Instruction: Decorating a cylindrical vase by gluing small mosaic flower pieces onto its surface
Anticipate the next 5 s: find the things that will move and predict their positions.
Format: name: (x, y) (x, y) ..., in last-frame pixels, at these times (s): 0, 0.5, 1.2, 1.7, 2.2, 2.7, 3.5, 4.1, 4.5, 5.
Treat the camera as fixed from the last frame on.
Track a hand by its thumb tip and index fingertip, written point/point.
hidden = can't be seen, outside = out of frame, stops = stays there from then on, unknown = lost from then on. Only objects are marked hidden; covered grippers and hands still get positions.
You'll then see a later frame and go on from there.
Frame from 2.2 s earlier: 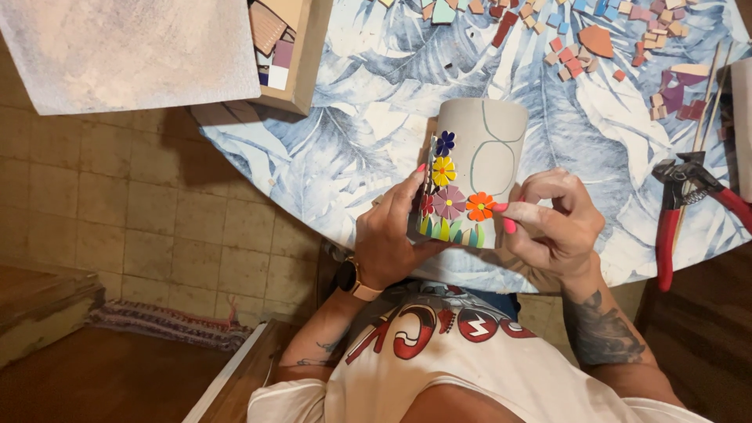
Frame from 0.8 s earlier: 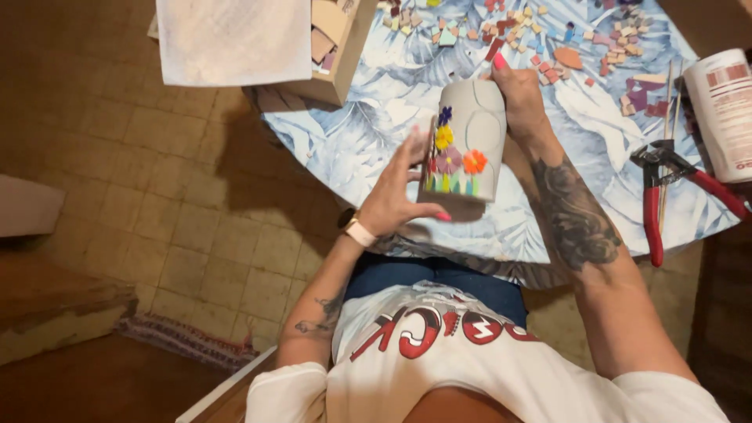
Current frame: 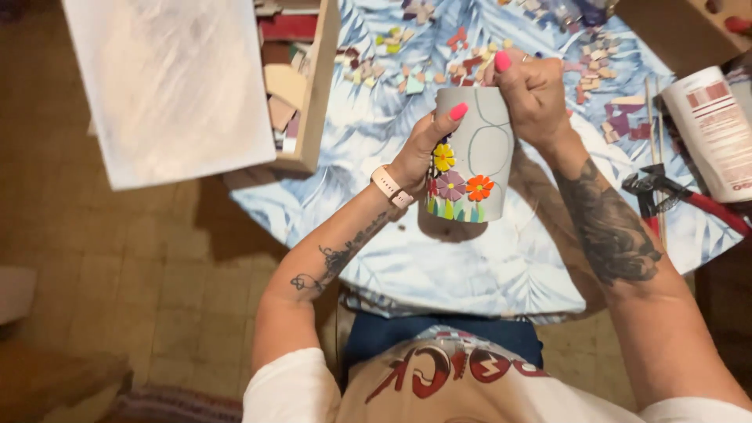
gray cylindrical vase with mosaic flowers: (470, 154) (450, 131) stops
long wooden skewer: (652, 155) (652, 155) (652, 155) (635, 164) (613, 175) (601, 242) (584, 254) (584, 255) (586, 251) (585, 267)
left hand: (462, 111)/(481, 111) (434, 94)/(449, 87) (428, 99)/(447, 88) (426, 102)/(446, 86) (430, 100)/(443, 86) (429, 97)/(442, 86) (432, 95)/(444, 85) stops
right hand: (500, 60)/(490, 101) (608, 77)/(613, 82) (632, 152)/(662, 156) (699, 28)/(681, 39) (580, 154)/(555, 173) (518, 188)/(515, 167) (488, 200)/(483, 192) (486, 197)/(482, 189) (493, 197)/(487, 189) (487, 197)/(482, 188)

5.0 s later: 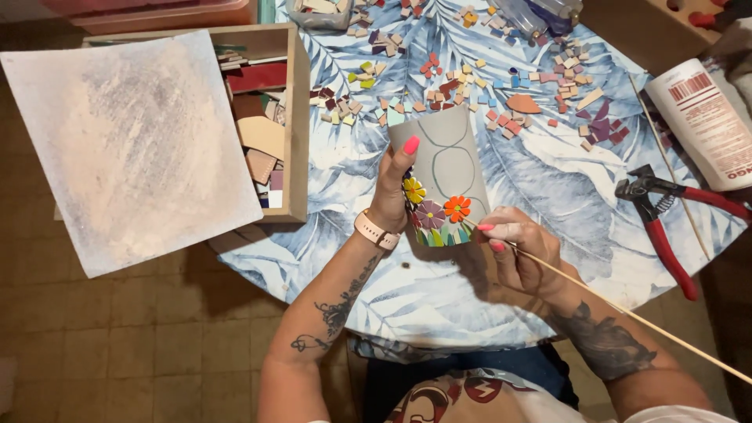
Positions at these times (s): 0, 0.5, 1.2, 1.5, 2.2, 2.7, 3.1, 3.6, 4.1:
long wooden skewer: (611, 302) (610, 306) (607, 305) (610, 290) (607, 293) (611, 281) (613, 273) (611, 275) (621, 251)
right hand: (493, 244)/(486, 233) (494, 245)/(485, 233) (495, 245)/(485, 232) (503, 247)/(491, 237) (500, 245)/(490, 235) (508, 241)/(499, 234) (515, 232)/(504, 226) (511, 233)/(501, 228) (526, 223)/(511, 219)

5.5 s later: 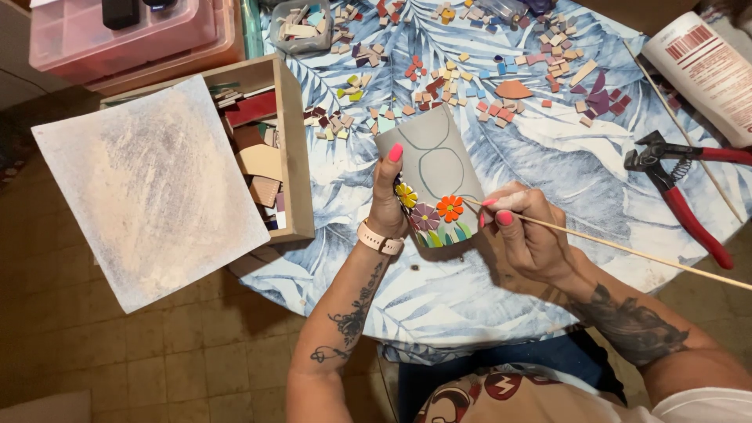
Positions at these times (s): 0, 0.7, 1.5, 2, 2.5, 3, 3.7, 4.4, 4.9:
long wooden skewer: (613, 246) (580, 185) (582, 192) (577, 199) (573, 201) (575, 206) (604, 219) (602, 255) (604, 235)
right hand: (501, 211)/(491, 207) (490, 185)/(474, 190) (486, 187)/(473, 191) (484, 192)/(466, 193) (477, 198)/(462, 197) (477, 197)/(463, 196) (489, 204)/(484, 203) (476, 213)/(475, 212) (481, 213)/(478, 213)

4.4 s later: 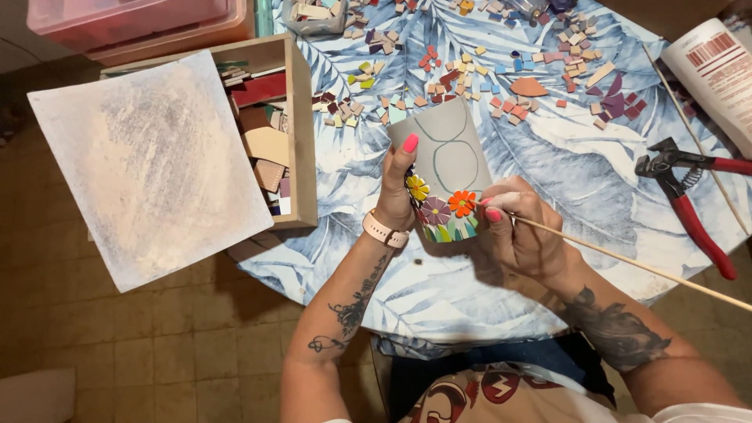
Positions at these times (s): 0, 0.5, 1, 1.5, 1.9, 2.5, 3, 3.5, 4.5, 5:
gray cylindrical vase with mosaic flowers: (439, 169) (439, 170) (441, 170) (439, 174) (430, 176) (420, 179) (422, 179) (427, 178) (442, 170) (441, 167)
long wooden skewer: (618, 258) (621, 238) (613, 273) (607, 278) (598, 274) (596, 272) (596, 271) (593, 268) (709, 156) (659, 191)
left hand: (412, 139)/(424, 118) (414, 140)/(425, 117) (412, 138)/(422, 118) (421, 143)/(425, 123) (409, 141)/(422, 133) (401, 141)/(421, 141) (400, 141)/(419, 142) (406, 148)/(420, 139) (407, 143)/(426, 120) (408, 134)/(421, 118)
right hand: (491, 210)/(489, 208) (496, 209)/(491, 209) (487, 217)/(487, 214) (488, 230)/(488, 226) (482, 237)/(483, 234) (477, 231)/(481, 225) (477, 230)/(478, 223) (477, 228)/(480, 221) (600, 134)/(583, 143) (520, 189)/(509, 187)

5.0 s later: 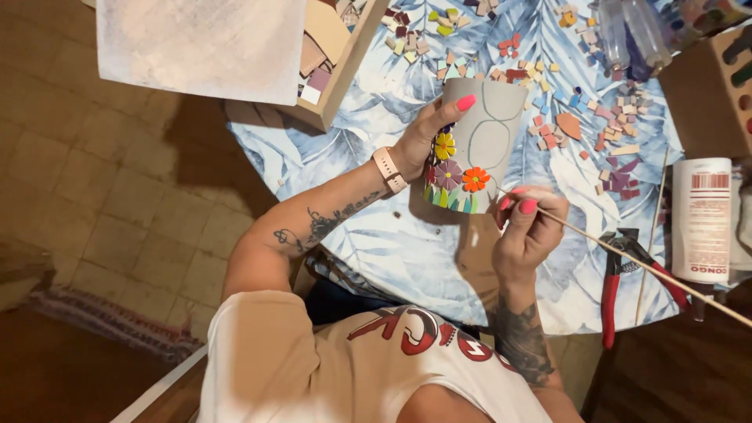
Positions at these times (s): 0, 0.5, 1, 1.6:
long wooden skewer: (629, 257) (611, 269) stops
right hand: (530, 201)/(518, 194) (506, 194)/(498, 189) stops

